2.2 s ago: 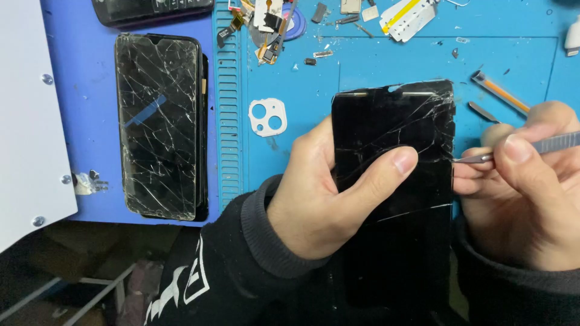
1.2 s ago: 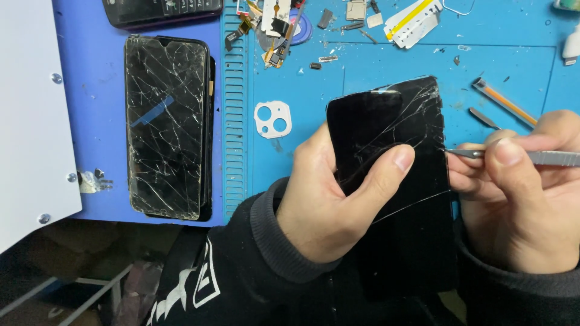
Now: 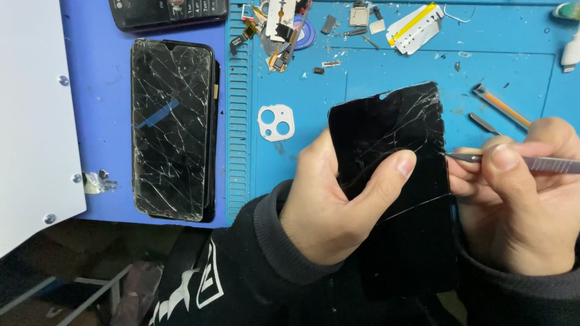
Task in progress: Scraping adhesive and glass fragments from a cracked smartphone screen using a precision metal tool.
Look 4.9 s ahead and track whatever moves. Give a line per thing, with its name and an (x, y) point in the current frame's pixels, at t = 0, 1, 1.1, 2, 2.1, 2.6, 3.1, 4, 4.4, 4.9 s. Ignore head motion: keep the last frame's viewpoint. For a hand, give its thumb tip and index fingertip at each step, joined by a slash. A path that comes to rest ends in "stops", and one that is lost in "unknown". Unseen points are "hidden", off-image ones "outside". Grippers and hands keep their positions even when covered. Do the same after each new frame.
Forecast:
cracked black phone display panel: (397, 194) (396, 202) (396, 202) (395, 204) stops
left hand: (407, 161)/(412, 136) (402, 164)/(405, 144) (403, 165)/(407, 145) (402, 168)/(405, 144) (402, 166)/(405, 143) (403, 168)/(407, 142) (404, 170)/(406, 150) (407, 168)/(408, 147) stops
right hand: (500, 153)/(514, 173) (499, 157)/(527, 162) (502, 153)/(528, 157) (501, 154)/(524, 160) (501, 153)/(525, 161) (504, 151)/(519, 167) (502, 153)/(519, 169) (506, 154)/(523, 165) (502, 151)/(520, 165) (506, 154)/(522, 170)

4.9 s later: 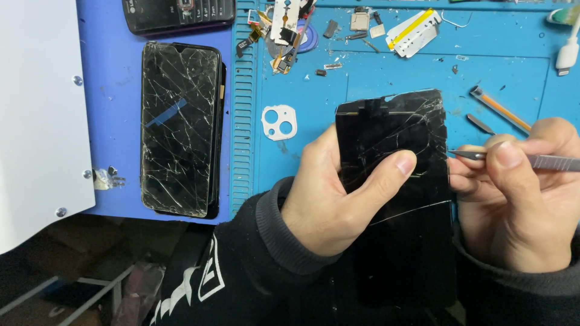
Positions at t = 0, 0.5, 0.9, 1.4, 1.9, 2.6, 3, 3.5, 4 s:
metal scalpel: (534, 161) (532, 164) (519, 177) (524, 175) (527, 178) (525, 175) (529, 178) (538, 172) (548, 160)
left hand: (406, 162)/(409, 141) (407, 162)/(409, 138) (402, 158)/(408, 138) (408, 166)/(406, 134) (406, 162)/(405, 135) (408, 162)/(407, 133) (402, 159)/(401, 129) (400, 156)/(398, 127) (402, 156)/(398, 124)
right hand: (503, 152)/(518, 168) (498, 151)/(516, 168) (477, 157)/(507, 169) (484, 154)/(506, 168) (488, 158)/(522, 170) (486, 157)/(519, 169) (496, 158)/(519, 168) (506, 155)/(527, 165) (555, 156)/(511, 146)

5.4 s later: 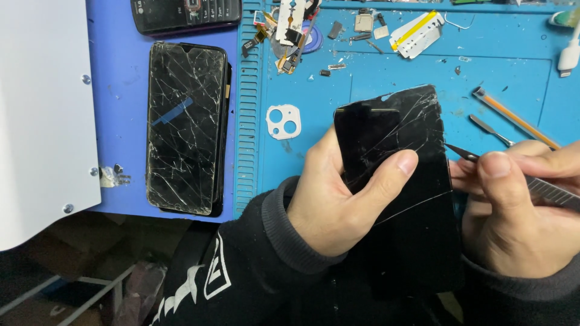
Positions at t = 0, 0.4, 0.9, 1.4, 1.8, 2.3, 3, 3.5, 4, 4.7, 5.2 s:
cracked black phone display panel: (402, 196) (406, 196) (408, 195) (405, 193) (405, 196) (407, 199) (409, 202) (405, 200) (407, 209) (413, 212) (414, 210)
metal scalpel: (527, 182) (522, 187) (524, 185) (521, 186) (521, 183) (524, 174) (545, 169) (543, 157) stops
left hand: (408, 159)/(409, 135) (412, 169)/(410, 139) (411, 168)/(408, 135) (412, 168)/(408, 143) (408, 166)/(408, 139) (412, 170)/(415, 142) (416, 174)/(418, 144) (409, 170)/(409, 138) (411, 180)/(417, 143) (417, 181)/(420, 146) (421, 182)/(425, 149)
right hand: (495, 161)/(519, 176) (487, 166)/(503, 182) (534, 185)/(530, 182) (513, 181)/(518, 187) (512, 177)/(521, 178) (488, 166)/(507, 176) (527, 161)/(538, 160) (546, 165)/(522, 154) outside/(512, 135) (579, 188)/(525, 135) (550, 174)/(540, 153)

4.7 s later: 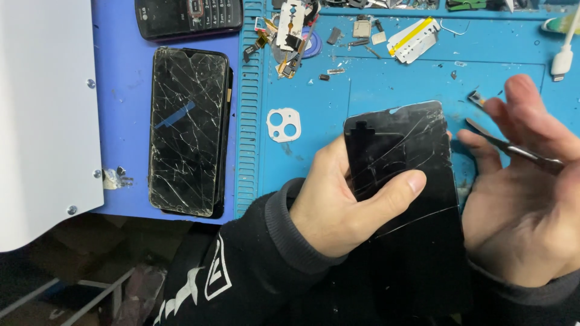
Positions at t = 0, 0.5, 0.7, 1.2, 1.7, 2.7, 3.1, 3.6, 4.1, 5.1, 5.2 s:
cracked black phone display panel: (411, 212) (413, 210) (413, 209) (410, 206) (404, 195) (406, 205) (407, 206) (406, 201) (405, 192) (410, 204) (410, 204)
metal scalpel: (542, 162) (541, 161) (538, 161) (529, 172) (526, 173) (530, 168) (530, 167) (529, 171) (525, 171) (532, 167) (532, 168)
right hand: (573, 189)/(520, 138) (546, 176)/(535, 156) (529, 174)/(535, 164) (519, 175)/(532, 172) (504, 168)/(523, 162) (502, 163)/(521, 166) (503, 162)/(523, 163) (506, 165)/(521, 165) (499, 158)/(519, 156) (507, 160)/(523, 164) (506, 161)/(523, 163)

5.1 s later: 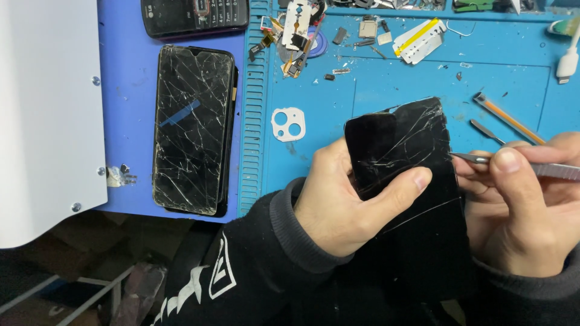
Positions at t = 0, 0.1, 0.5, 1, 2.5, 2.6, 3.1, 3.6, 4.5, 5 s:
left hand: (423, 180)/(428, 157) (422, 179)/(427, 155) (423, 179)/(430, 161) (422, 180)/(429, 162) (422, 179)/(420, 156) (423, 179)/(421, 156) (422, 181)/(427, 163) (422, 181)/(427, 163) (425, 182)/(432, 169) (421, 180)/(426, 159)
right hand: (509, 161)/(525, 165) (508, 162)/(525, 164) (508, 160)/(524, 164) (507, 164)/(523, 168) (498, 162)/(520, 168) (496, 164)/(527, 164) (502, 162)/(524, 167) (502, 163)/(522, 170) (502, 158)/(517, 176) (515, 158)/(526, 169)

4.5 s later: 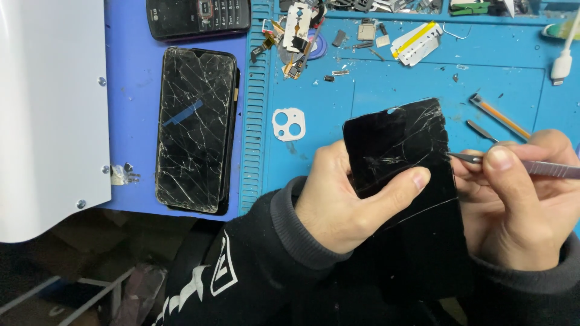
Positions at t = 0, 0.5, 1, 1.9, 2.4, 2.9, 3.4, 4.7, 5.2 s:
left hand: (423, 179)/(430, 166) (420, 176)/(425, 157) (423, 177)/(435, 161) (423, 179)/(435, 162) (427, 181)/(440, 164) (425, 179)/(435, 164) (426, 181)/(435, 166) (421, 176)/(424, 159) (418, 177)/(417, 167)
right hand: (499, 157)/(513, 174) (511, 156)/(522, 167) (505, 162)/(522, 171) (509, 161)/(523, 171) (514, 163)/(525, 175) (512, 158)/(525, 177) (509, 159)/(522, 178) (496, 155)/(516, 171) (496, 163)/(512, 175)

